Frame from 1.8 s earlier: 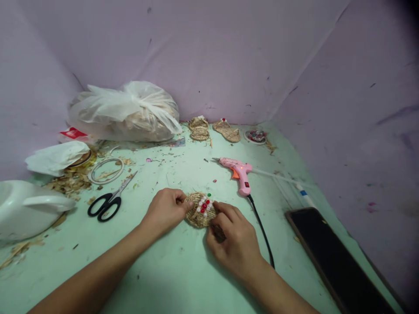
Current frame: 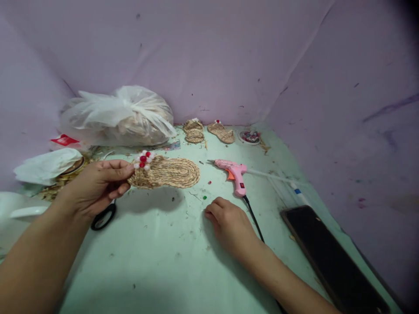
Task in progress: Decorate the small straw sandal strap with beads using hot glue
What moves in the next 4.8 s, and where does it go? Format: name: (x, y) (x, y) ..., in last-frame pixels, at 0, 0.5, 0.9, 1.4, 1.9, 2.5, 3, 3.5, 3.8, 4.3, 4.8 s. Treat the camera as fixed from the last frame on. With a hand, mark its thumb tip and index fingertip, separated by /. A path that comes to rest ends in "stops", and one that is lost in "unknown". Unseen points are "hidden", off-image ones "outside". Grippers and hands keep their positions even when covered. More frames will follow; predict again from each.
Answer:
small straw sandal with red and white beaded strap: (164, 172) (166, 176) (161, 176) (170, 186) (181, 197) (185, 225) (182, 224) (181, 224) (182, 225) (182, 226) (186, 232)
left hand: (134, 174)/(127, 175) (142, 174)/(134, 177) (141, 172)/(133, 177) (153, 177)/(145, 184) (165, 187)/(157, 193) (162, 208)/(163, 213) (190, 200)/(184, 211) (191, 206)/(182, 213) (191, 205)/(186, 214) (195, 206)/(180, 213) (160, 209)/(155, 221)
right hand: (212, 213)/(207, 217) (211, 198)/(208, 201) (213, 180)/(209, 187) (215, 195)/(209, 202) unknown

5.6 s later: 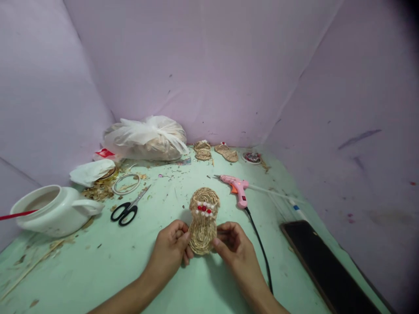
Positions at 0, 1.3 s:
left hand: (193, 231)/(189, 238) (198, 227)/(198, 242)
right hand: (212, 238)/(219, 235) (211, 235)/(207, 230)

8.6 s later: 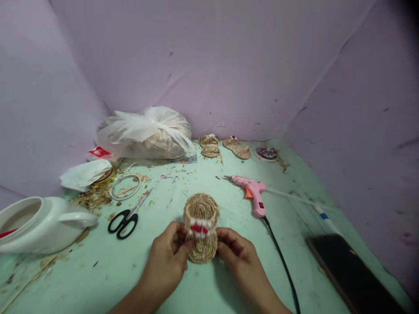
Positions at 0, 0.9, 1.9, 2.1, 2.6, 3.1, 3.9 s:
small straw sandal with red and white beaded strap: (201, 228) (206, 230) (211, 233) (217, 258) (213, 259) (210, 233) (209, 229)
left hand: (193, 240)/(190, 240) (194, 247)/(196, 254) (195, 222)/(202, 219) (197, 211)/(198, 199) (195, 268)/(198, 246) (194, 258)/(196, 236) (194, 248)/(194, 236)
right hand: (212, 241)/(210, 235) (218, 255)/(214, 237) (220, 249)/(216, 239) (236, 236)/(239, 222) (216, 306)/(211, 261) (190, 285)/(199, 239) (186, 275)/(195, 238)

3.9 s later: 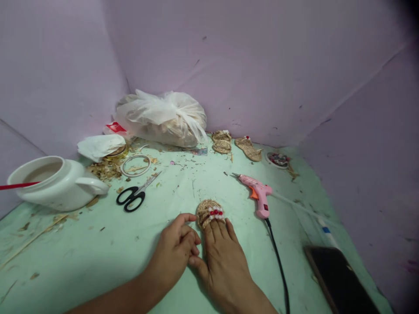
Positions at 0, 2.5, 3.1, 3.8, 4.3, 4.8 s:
small straw sandal with red and white beaded strap: (211, 219) (244, 158) (244, 158) (242, 170) (206, 214) (205, 214)
right hand: (185, 255)/(196, 225) (263, 160)/(263, 160) (260, 164)/(261, 163) (246, 180)/(247, 185) (216, 240)/(229, 217) (210, 236)/(225, 213)

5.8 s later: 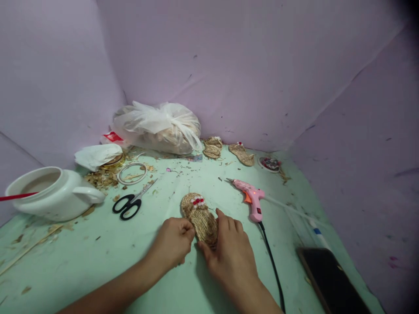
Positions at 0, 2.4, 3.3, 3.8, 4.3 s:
small straw sandal with red and white beaded strap: (200, 220) (237, 155) stops
right hand: (205, 242)/(216, 213) (250, 225)/(243, 223) (231, 272)/(225, 277) (225, 270)/(223, 272) (228, 263)/(227, 269)

